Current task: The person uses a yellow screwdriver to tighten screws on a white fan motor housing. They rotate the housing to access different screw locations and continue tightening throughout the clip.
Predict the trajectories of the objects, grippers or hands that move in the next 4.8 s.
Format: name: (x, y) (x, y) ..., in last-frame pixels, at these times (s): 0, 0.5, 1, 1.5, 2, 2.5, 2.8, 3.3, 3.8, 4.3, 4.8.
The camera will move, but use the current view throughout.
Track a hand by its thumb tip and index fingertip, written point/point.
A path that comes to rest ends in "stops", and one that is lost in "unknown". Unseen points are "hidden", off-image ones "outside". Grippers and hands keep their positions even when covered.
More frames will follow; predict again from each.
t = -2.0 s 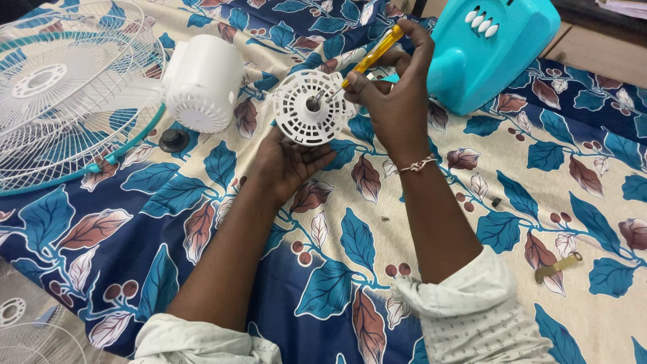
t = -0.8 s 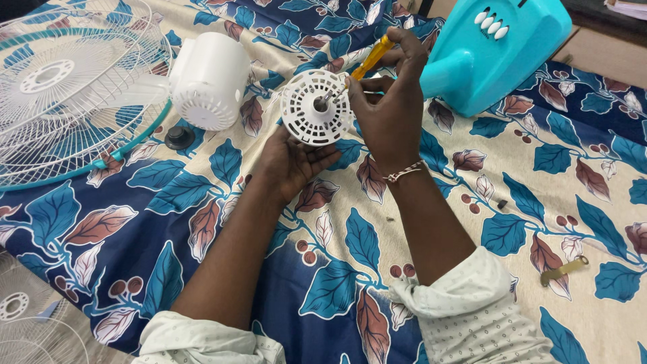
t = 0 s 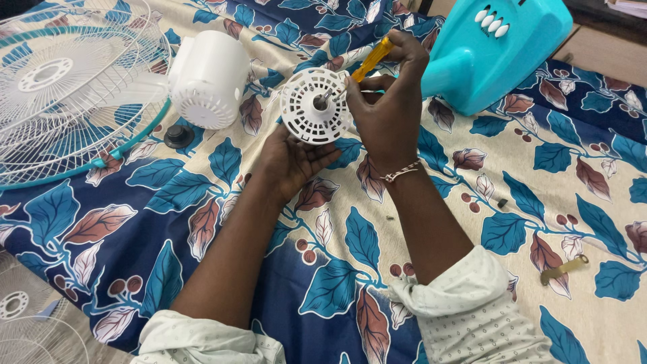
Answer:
right hand: (347, 81)/(393, 37) (339, 83)/(376, 34) (343, 83)/(377, 34) (349, 78)/(377, 39) (351, 78)/(371, 34) (347, 81)/(358, 42) (353, 75)/(371, 37) (347, 79)/(364, 42) (343, 78)/(371, 46) (343, 80)/(359, 40) (342, 84)/(353, 45)

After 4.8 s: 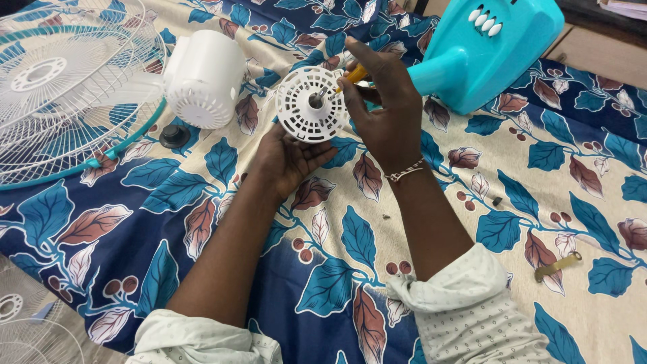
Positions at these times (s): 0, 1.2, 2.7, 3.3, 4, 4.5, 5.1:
yellow screwdriver: (352, 77) (350, 78) (360, 79) (341, 77) (323, 60) (344, 59) (315, 64)
right hand: (339, 84)/(349, 44) (335, 83)/(337, 47) (338, 78)/(356, 33) (334, 76)/(338, 39) (323, 65)/(321, 26) (320, 59)/(337, 26) (302, 73)/(301, 33)

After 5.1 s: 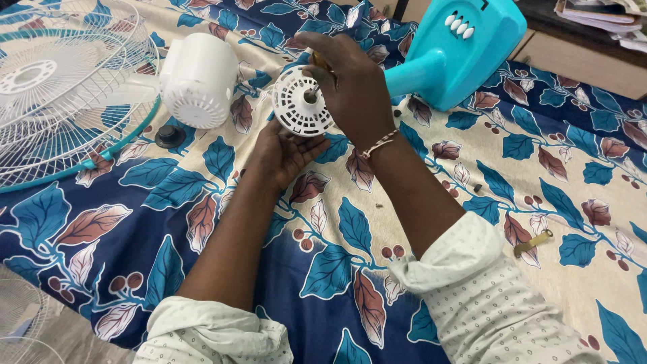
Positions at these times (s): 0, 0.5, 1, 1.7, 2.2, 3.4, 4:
yellow screwdriver: (316, 62) (323, 56) (334, 60) (330, 53) (328, 59) (375, 84) (362, 168)
left hand: (283, 114)/(312, 116) (285, 112)/(313, 118) (283, 109)/(311, 116) (313, 137)/(273, 95) (309, 128)/(282, 89) (310, 129)/(284, 91) (312, 129)/(288, 91)
right hand: (304, 70)/(304, 32) (311, 67)/(312, 31) (322, 57)/(327, 28) (316, 49)/(318, 21) (318, 62)/(316, 31) (376, 73)/(387, 71) (372, 169)/(375, 159)

